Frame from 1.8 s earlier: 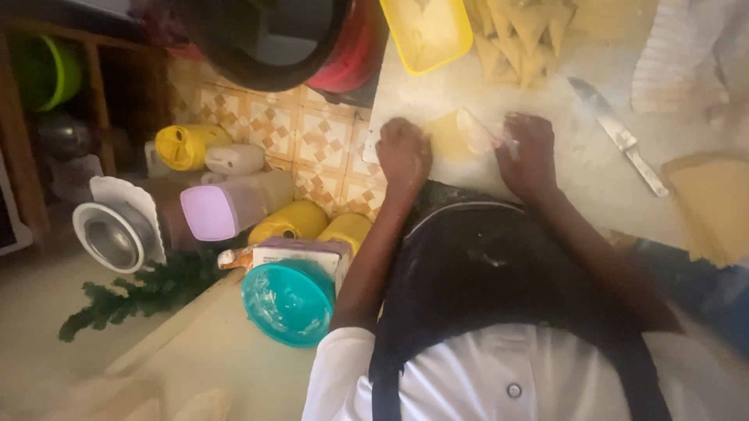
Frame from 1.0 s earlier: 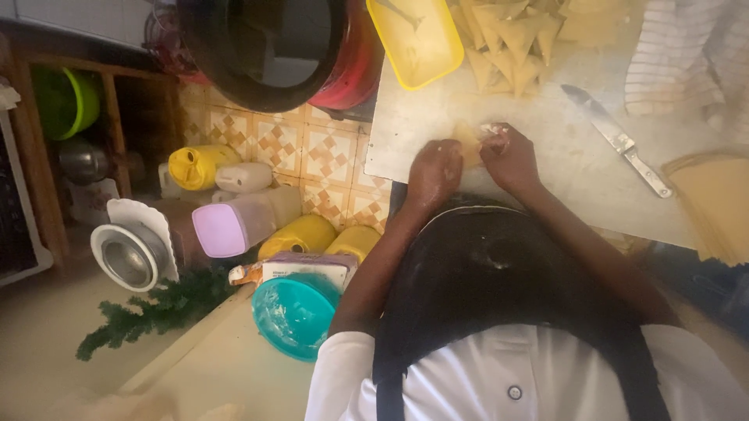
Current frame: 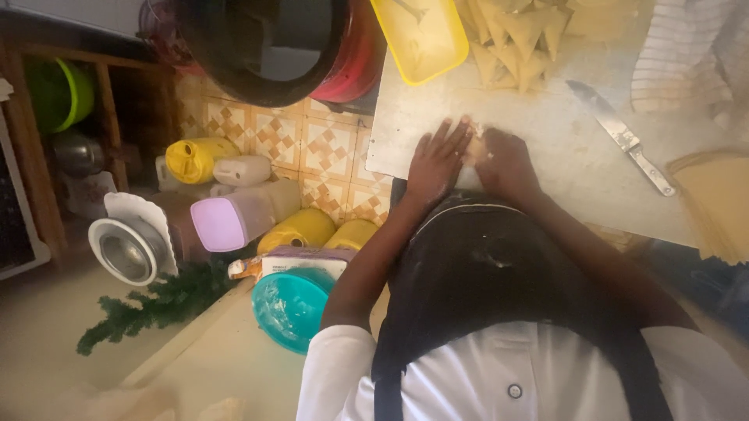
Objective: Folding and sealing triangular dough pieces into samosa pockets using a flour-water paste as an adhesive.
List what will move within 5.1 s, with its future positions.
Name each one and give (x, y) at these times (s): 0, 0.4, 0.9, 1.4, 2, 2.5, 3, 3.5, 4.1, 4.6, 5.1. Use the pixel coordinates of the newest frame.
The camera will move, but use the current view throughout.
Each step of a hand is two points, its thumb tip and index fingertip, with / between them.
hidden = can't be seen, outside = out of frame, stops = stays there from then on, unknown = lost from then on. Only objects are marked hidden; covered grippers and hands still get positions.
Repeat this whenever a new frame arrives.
folded samosa dough piece: (474, 147) (481, 137) (468, 149) (490, 157) (627, 2) (601, 14) (601, 14) (601, 14) (601, 14) hidden hidden
samosa dough wrapper: hidden hidden hidden hidden hidden (722, 181) (736, 196) (732, 191) (507, 138) (463, 133) (454, 135)
white-handled knife: (623, 137) (623, 137) (623, 137) (623, 137) (623, 137) (623, 137) (623, 137) (623, 137) (623, 137) (630, 151) (531, 157)
left hand: (460, 159)/(472, 131) (462, 145)/(470, 132) (465, 146)/(465, 137) (474, 160)/(484, 154) (477, 165)/(482, 125) (482, 168)/(486, 127) (484, 167)/(489, 126) (504, 176)/(506, 141) (465, 143)/(463, 131) (408, 146)/(404, 128) (388, 163)/(385, 149)
right hand: (477, 154)/(482, 140) (482, 147)/(492, 123) (478, 154)/(485, 126) (507, 159)/(504, 142) (650, 26)/(655, 1) outside outside (736, 197)/(732, 191) (591, 125)/(583, 86) (646, 174)/(663, 147) (574, 156)/(568, 148)

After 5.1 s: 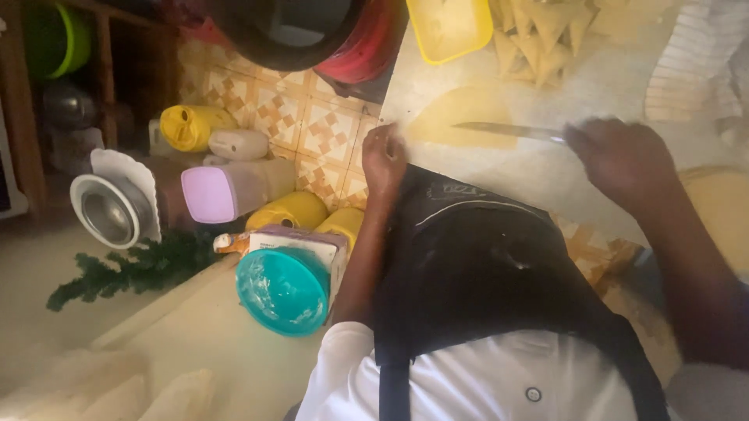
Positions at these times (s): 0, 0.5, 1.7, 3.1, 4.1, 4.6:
samosa dough wrapper: (466, 119) (464, 121) (469, 116) (484, 118) (499, 148) (491, 151)
white-handled knife: (550, 136) (475, 107) (507, 75) (569, 152) (613, 143) (613, 143)
left hand: (396, 139)/(394, 125) (410, 141)/(410, 128) (407, 131)/(407, 129) (458, 96)/(465, 76) (501, 163)/(509, 143) (472, 183)/(475, 170)
right hand: (586, 149)/(580, 141) (538, 96)/(487, 94) (533, 59)/(569, 80) (608, 185)/(594, 173) (490, 181)/(501, 109) (493, 134)/(531, 83)

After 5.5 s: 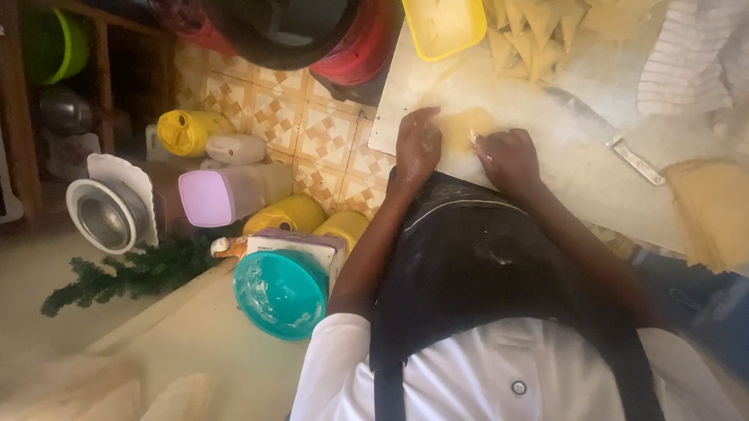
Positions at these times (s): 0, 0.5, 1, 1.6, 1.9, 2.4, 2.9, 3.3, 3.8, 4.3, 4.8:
left hand: (434, 126)/(436, 111) (463, 166)/(463, 159) (463, 166)/(464, 156) (461, 169)/(463, 156) (463, 171)/(466, 159) (465, 177)/(461, 160) (468, 175)/(462, 160) (465, 175)/(460, 161) (464, 173)/(459, 161) stops
right hand: (475, 146)/(478, 139) (490, 142)/(497, 130) (403, 62)/(438, 33) (402, 45)/(443, 14) (406, 49)/(445, 41) (495, 124)/(499, 120) (489, 172)/(496, 150) (494, 173)/(497, 145) (493, 178)/(489, 151) (490, 172)/(497, 150) (399, 54)/(440, 41)

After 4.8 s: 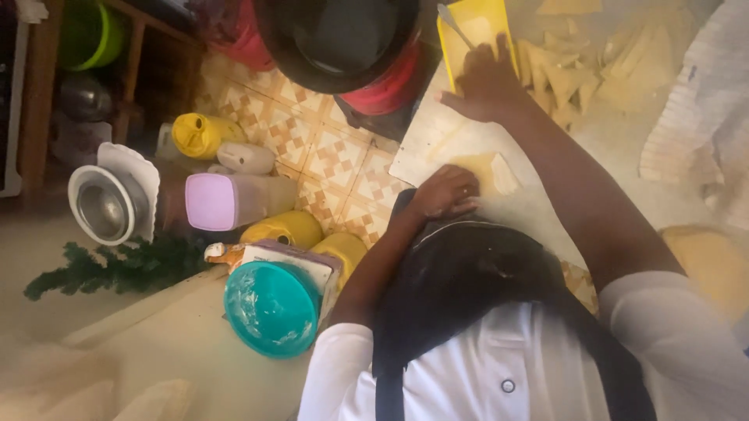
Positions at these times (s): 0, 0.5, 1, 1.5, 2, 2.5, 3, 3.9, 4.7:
samosa dough wrapper: (487, 174) (485, 174) (483, 174) (485, 171) (497, 173) (499, 173) (501, 173) (510, 175) (512, 183)
left hand: (478, 204)/(477, 193) (477, 204)/(477, 192) (465, 180)/(462, 155) (465, 172)/(456, 161) (490, 180)/(482, 179) (490, 181)/(494, 164) (491, 184)/(505, 166) (505, 171)/(512, 164) (502, 189)/(517, 174)
right hand: (436, 95)/(472, 89) (497, 107)/(485, 108) (502, 209)/(505, 188) (500, 206)/(508, 195) (512, 182)/(530, 161) (519, 185)/(529, 166) (516, 187)/(529, 170) (505, 183)/(533, 154) (530, 186)/(543, 160)

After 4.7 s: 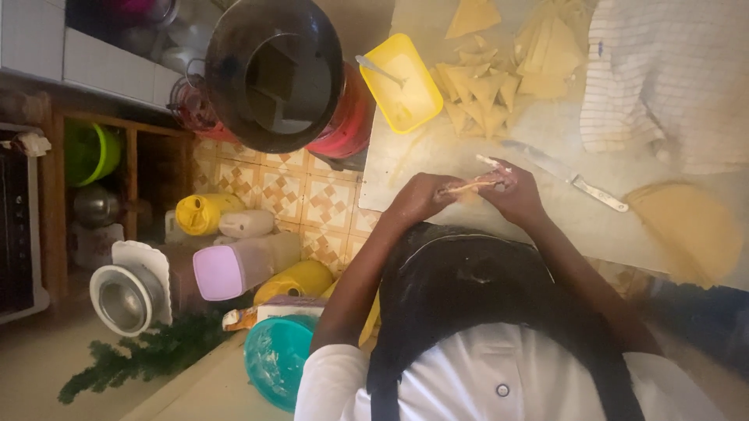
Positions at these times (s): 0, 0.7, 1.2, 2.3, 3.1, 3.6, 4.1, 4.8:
samosa dough wrapper: (468, 188) (476, 180) (560, 54) (554, 52) hidden hidden hidden hidden
left hand: (455, 196)/(465, 180) (458, 180)/(470, 172) (456, 160)/(450, 133) (381, 251)/(353, 243) (311, 278)/(292, 279) (225, 261)/(228, 256) (148, 248)/(151, 248) outside
right hand: (477, 188)/(482, 162) (486, 174)/(490, 156) (574, 48)/(584, 28) (535, 124)/(563, 108) (395, 194)/(400, 201) (223, 187)/(233, 187) outside outside

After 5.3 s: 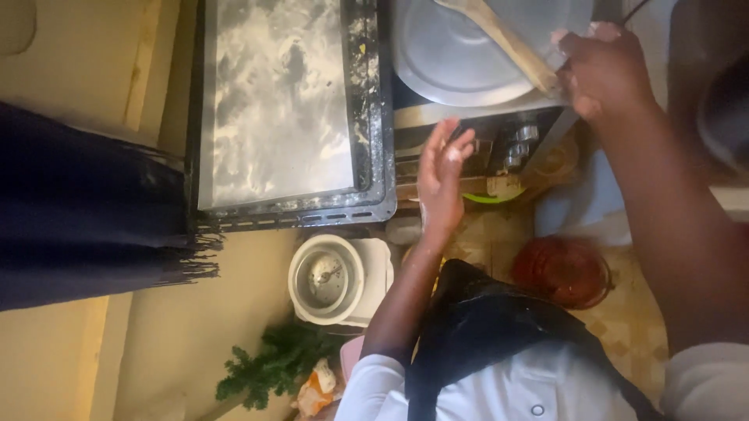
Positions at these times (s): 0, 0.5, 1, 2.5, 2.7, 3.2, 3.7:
large round metal lid: (486, 35) outside outside hidden hidden hidden hidden
wooden spoon: (506, 41) (659, 0) outside hidden hidden hidden hidden
flour-dusted round metal plate: hidden (467, 26) (514, 185) outside outside outside outside
left hand: (454, 150)/(444, 120) (460, 77)/(443, 81) (458, 262)/(460, 245) outside outside outside outside
right hand: (556, 32)/(576, 33) outside outside outside outside outside outside

